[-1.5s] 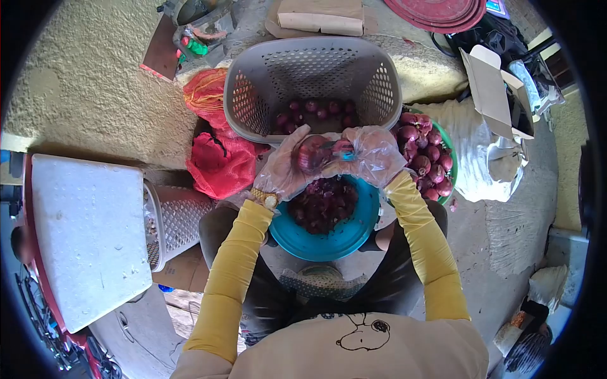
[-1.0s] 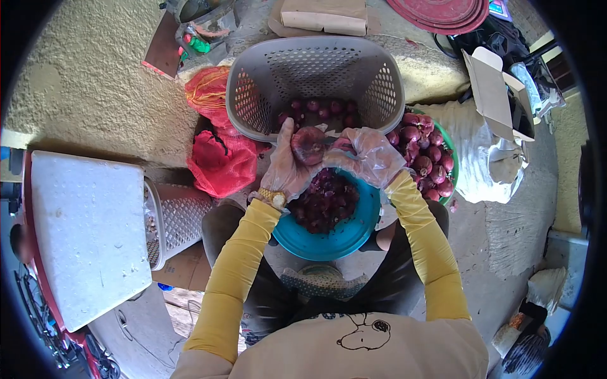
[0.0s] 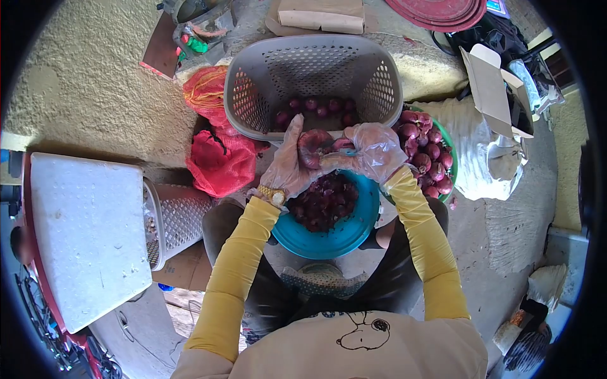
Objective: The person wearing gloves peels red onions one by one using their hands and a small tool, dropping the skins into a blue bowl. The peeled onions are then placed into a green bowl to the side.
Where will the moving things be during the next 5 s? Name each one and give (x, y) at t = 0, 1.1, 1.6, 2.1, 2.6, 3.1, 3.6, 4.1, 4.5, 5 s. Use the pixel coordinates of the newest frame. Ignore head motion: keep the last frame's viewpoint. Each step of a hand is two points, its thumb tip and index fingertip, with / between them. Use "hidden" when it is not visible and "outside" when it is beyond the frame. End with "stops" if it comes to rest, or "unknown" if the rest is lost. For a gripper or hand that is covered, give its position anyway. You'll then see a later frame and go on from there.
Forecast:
large red onion: (315, 149) (322, 155) (325, 156) (321, 151) (306, 144) (298, 138) (291, 136) (268, 130) (279, 130) (306, 143)
red utility knife: (341, 145) (341, 151) (345, 151) (344, 151) (341, 156) (342, 143) (343, 135) (341, 140) (340, 137) (346, 120)
left hand: (294, 119)/(327, 134) (311, 124)/(334, 144) (318, 129)/(331, 143) (310, 129)/(323, 137) (290, 121)/(310, 125) (281, 116)/(302, 119) (268, 118)/(297, 121) (237, 113)/(275, 107) (248, 111)/(278, 107) (280, 106)/(313, 118)
right hand: (332, 161)/(349, 138) (332, 178)/(351, 146) (333, 177)/(361, 150) (327, 171)/(350, 150) (327, 183)/(337, 158) (328, 150)/(336, 151) (339, 122)/(332, 118) (333, 125)/(325, 127) (336, 124)/(327, 124) (324, 148)/(336, 123)

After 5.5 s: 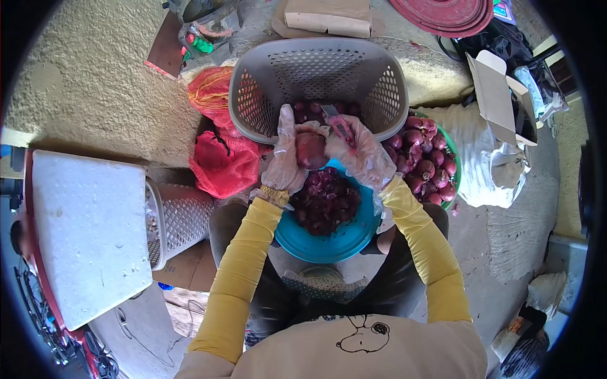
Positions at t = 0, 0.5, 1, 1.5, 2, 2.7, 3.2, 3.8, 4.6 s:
large red onion: (311, 150) (290, 139) (282, 132) (293, 132) (293, 133) (310, 141) (313, 143) (313, 142) (318, 155)
red utility knife: (341, 129) (345, 140) (345, 129) (341, 114) (344, 112) (346, 144) (345, 145) (343, 153) (342, 158)
left hand: (278, 113)/(315, 124) (269, 121)/(290, 122) (254, 117)/(278, 114) (265, 110)/(291, 112) (265, 111)/(298, 112) (291, 111)/(320, 117) (297, 115)/(325, 120) (295, 114)/(324, 120) (308, 130)/(323, 145)
right hand: (327, 148)/(333, 124) (347, 132)/(338, 135) (352, 130)/(336, 112) (351, 122)/(340, 123) (354, 123)/(343, 120) (322, 165)/(346, 148) (322, 162)/(342, 144) (323, 169)/(339, 157) (323, 182)/(325, 142)

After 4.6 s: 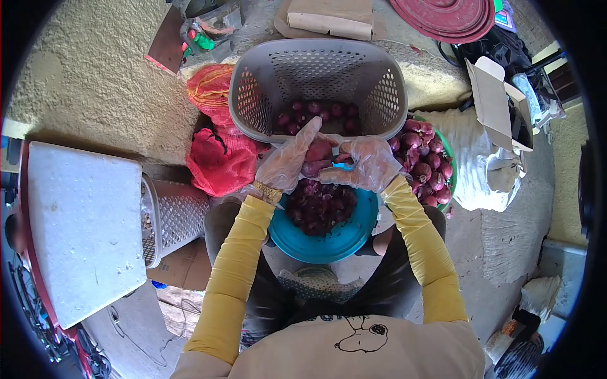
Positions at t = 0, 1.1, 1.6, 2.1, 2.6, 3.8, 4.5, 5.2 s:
large red onion: (318, 154) (304, 145) (297, 138) (296, 135) (308, 137) stops
red utility knife: (342, 158) (333, 180) (334, 174) (347, 151) (344, 137) (340, 138) (333, 141) (336, 146)
left hand: (310, 129)/(323, 145) (293, 115)/(314, 123) (278, 111)/(300, 116) (276, 109)/(305, 113) (291, 115)/(309, 109) (287, 116)/(310, 109) (286, 114)/(308, 109) (285, 114)/(304, 110)
right hand: (323, 182)/(326, 142) (321, 202)/(341, 183) (320, 199)/(344, 183) (332, 172)/(343, 154) (318, 163)/(342, 136) (314, 161)/(338, 142) (313, 154)/(331, 159) (316, 142)/(318, 153)

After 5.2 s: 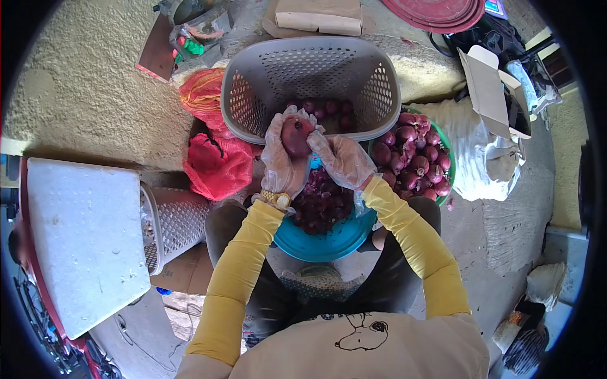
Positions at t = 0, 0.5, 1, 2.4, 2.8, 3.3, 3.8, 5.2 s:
large red onion: (297, 136) (300, 139) (281, 133) (296, 139) (298, 140) (282, 139) (299, 140) (284, 131)
red utility knife: (329, 144) hidden hidden (327, 143) (326, 150) (325, 157) (331, 139) (337, 123)
left hand: (276, 115)/(294, 110) (277, 116)/(296, 112) (258, 119)/(280, 110) (279, 120)/(296, 113) (273, 119)/(296, 115) (263, 123)/(280, 115) (281, 122)/(298, 111) (252, 114)/(281, 105)
right hand: (308, 142)/(312, 153) (308, 156)/(320, 168) (312, 182)/(325, 176) (306, 153)/(322, 150) (306, 160)/(315, 159) (312, 183)/(325, 166) (305, 162)/(328, 148) (336, 121)/(326, 121)

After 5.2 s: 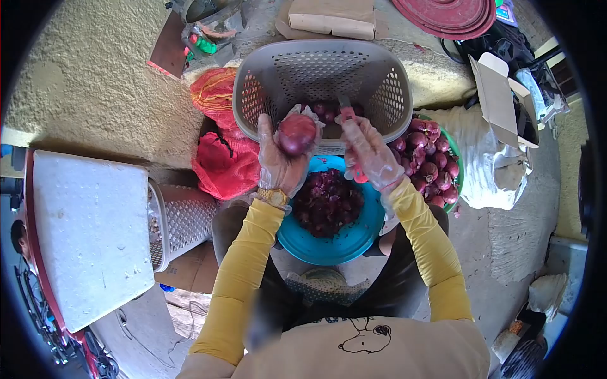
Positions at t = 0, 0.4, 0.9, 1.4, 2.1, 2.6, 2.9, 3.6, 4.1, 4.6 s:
large red onion: (297, 134) (309, 137) (313, 139) (315, 141) (300, 139) (311, 144) (312, 145) (312, 145) (303, 142) (314, 148)
red utility knife: (350, 128) (344, 140) (343, 142) (341, 147) (335, 163) (342, 145) (342, 148) (338, 156) (333, 174) (343, 148)
left hand: (266, 115)/(294, 107) (291, 114)/(307, 113) (297, 117)/(313, 116) (300, 117)/(315, 117) (285, 118)/(302, 114) (300, 121)/(317, 117) (301, 123)/(319, 119) (296, 127)/(312, 119) (288, 121)/(302, 115) (300, 122)/(316, 117)
right hand: (350, 126)/(339, 125) (321, 160)/(344, 144) (320, 163)/(346, 152) (322, 160)/(348, 155) (320, 192)/(334, 172) (319, 171)/(345, 149) (319, 174)/(345, 155) (318, 170)/(331, 153) (321, 196)/(344, 170) (323, 172)/(345, 147)

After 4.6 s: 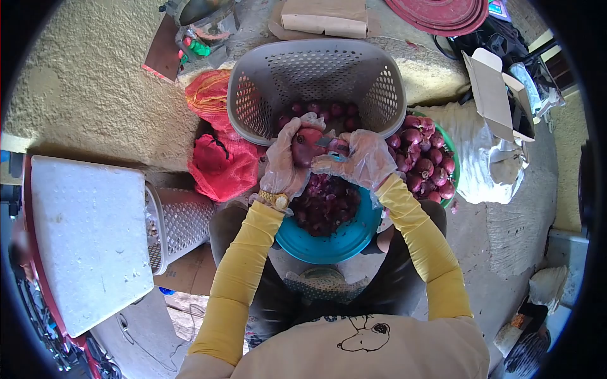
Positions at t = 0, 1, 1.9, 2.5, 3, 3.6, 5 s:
large red onion: (308, 147) (309, 148) (304, 145) (307, 146) (308, 146) (298, 138) (310, 145)
red utility knife: (337, 146) (336, 148) (337, 145) (336, 148) (337, 147) (333, 161) (337, 144)
left hand: (294, 121)/(309, 116) (297, 122)/(310, 117) (289, 124)/(306, 117) (295, 124)/(309, 119) (292, 129)/(309, 121) (275, 120)/(293, 118) (295, 128)/(311, 121)
right hand: (318, 170)/(339, 145) (315, 169)/(338, 156) (315, 174)/(336, 146) (313, 171)/(334, 152) (313, 170)/(337, 147) (316, 193)/(326, 170) (314, 164)/(342, 154)

